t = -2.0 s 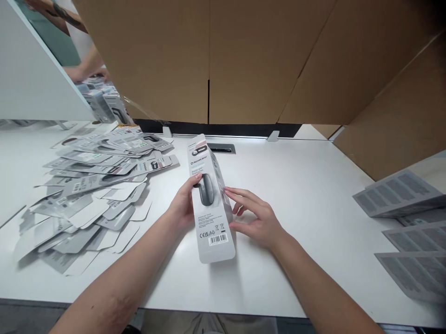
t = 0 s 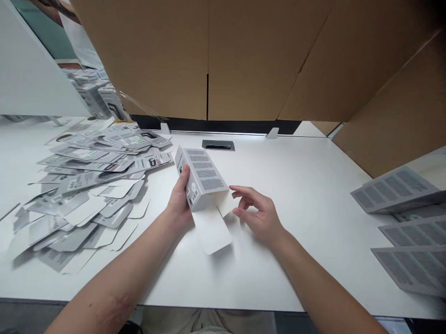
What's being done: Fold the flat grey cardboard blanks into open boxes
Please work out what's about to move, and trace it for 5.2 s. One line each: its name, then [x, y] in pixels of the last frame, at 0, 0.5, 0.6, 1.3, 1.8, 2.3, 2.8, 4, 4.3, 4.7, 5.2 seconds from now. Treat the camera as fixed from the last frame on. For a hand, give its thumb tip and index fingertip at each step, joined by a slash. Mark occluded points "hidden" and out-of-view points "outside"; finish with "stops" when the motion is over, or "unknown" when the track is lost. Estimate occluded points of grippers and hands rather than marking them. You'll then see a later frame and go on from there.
grey printed cardboard box: [203, 183] [212, 189] [215, 189] [207, 179] [210, 179] [207, 175] [192, 170] [193, 170] [196, 171] [193, 169] [201, 172]
left hand: [188, 162]/[205, 166] [199, 169]/[218, 175] [205, 172]/[222, 178] [198, 167]/[205, 167] [216, 180]/[214, 172] [217, 178]/[215, 176] [200, 169]/[203, 166] [200, 168]/[202, 163] [201, 169]/[203, 163] [194, 165]/[199, 164] [201, 167]/[208, 168]
right hand: [230, 208]/[228, 191] [224, 216]/[229, 215] [224, 217]/[228, 217] [231, 203]/[234, 215] [226, 204]/[234, 216] [227, 203]/[224, 202] [246, 183]/[250, 198] [244, 182]/[250, 208] [242, 184]/[259, 209] [242, 186]/[240, 200] [231, 204]/[244, 172]

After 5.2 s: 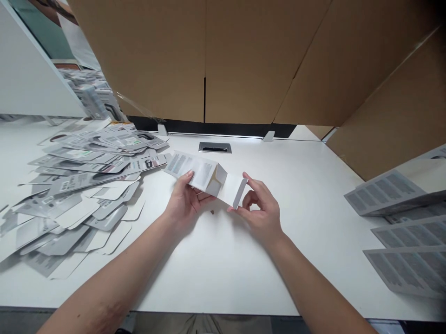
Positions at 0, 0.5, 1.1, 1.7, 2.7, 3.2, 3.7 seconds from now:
grey printed cardboard box: [197, 173] [204, 179] [206, 179] [211, 181] [210, 182] [222, 188] [308, 227]
left hand: [196, 168]/[204, 169] [211, 178]/[216, 178] [213, 180]/[216, 178] [213, 180]/[216, 183] [215, 184]/[218, 185] [226, 211]/[220, 184] [223, 202]/[216, 186]
right hand: [227, 206]/[240, 174] [225, 206]/[234, 178] [222, 205]/[235, 178] [225, 204]/[230, 182] [234, 198]/[229, 188] [229, 207]/[232, 184] [302, 230]/[307, 219]

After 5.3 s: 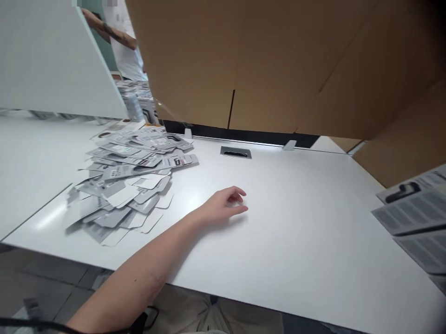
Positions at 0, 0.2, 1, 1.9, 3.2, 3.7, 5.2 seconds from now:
grey printed cardboard box: hidden hidden hidden [245, 182] [232, 196] [233, 200] [245, 211]
left hand: [248, 209]/[246, 198] [249, 209]/[246, 203] [203, 176]/[198, 166] [224, 189]/[234, 179] [219, 171]/[252, 189] [226, 175]/[258, 194] [245, 199]/[259, 201]

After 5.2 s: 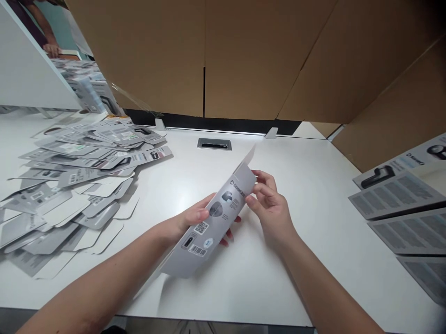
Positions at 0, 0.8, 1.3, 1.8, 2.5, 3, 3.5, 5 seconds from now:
grey printed cardboard box: [216, 218] [212, 197] [209, 211] [206, 198] [209, 198] [203, 189] [205, 191] [210, 199]
left hand: [209, 208]/[234, 202] [221, 195]/[211, 193] [211, 180]/[208, 181] [204, 176]/[203, 176] [208, 180]/[207, 177] [192, 168]/[195, 169] [197, 169]/[203, 174] [205, 186]/[214, 189]
right hand: [244, 193]/[242, 194] [223, 206]/[224, 219] [221, 212]/[225, 225] [226, 207]/[231, 216] [218, 220]/[225, 216] [230, 202]/[229, 199] [224, 219]/[224, 192] [228, 213]/[239, 227]

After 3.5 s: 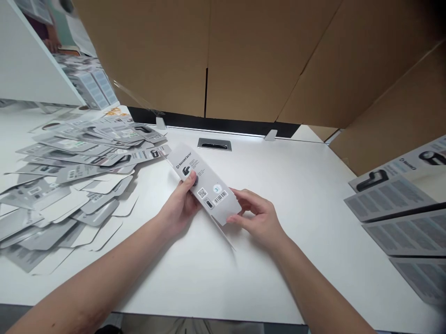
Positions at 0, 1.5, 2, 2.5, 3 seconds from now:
grey printed cardboard box: [206, 190] [210, 198] [200, 183] [198, 180] [199, 176]
left hand: [198, 168]/[204, 173] [206, 184]/[214, 188] [197, 182]/[204, 174] [184, 164]/[197, 166] [189, 166]/[193, 165]
right hand: [223, 218]/[224, 191] [228, 212]/[237, 226] [233, 197]/[241, 214] [244, 187]/[245, 192] [238, 194]/[242, 191]

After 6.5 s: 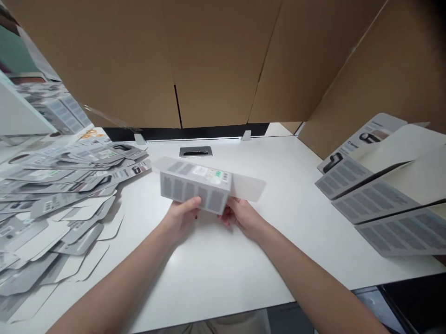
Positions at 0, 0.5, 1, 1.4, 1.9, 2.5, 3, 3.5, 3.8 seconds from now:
grey printed cardboard box: [197, 186] [173, 177] [177, 180] [170, 180] [176, 183] [171, 180] [184, 184] [189, 185] [189, 187]
left hand: [201, 195]/[201, 180] [179, 180]/[178, 169] [184, 184]/[184, 173] [172, 176]/[179, 170] [179, 179]/[186, 175] [169, 174]/[182, 172] [192, 184]/[199, 182] [194, 186]/[198, 184] [198, 189]/[198, 180]
right hand: [219, 191]/[218, 204] [224, 184]/[229, 185] [228, 190]/[236, 200] [228, 186]/[231, 199] [224, 191]/[231, 211] [213, 212]/[217, 181] [214, 211]/[218, 184] stops

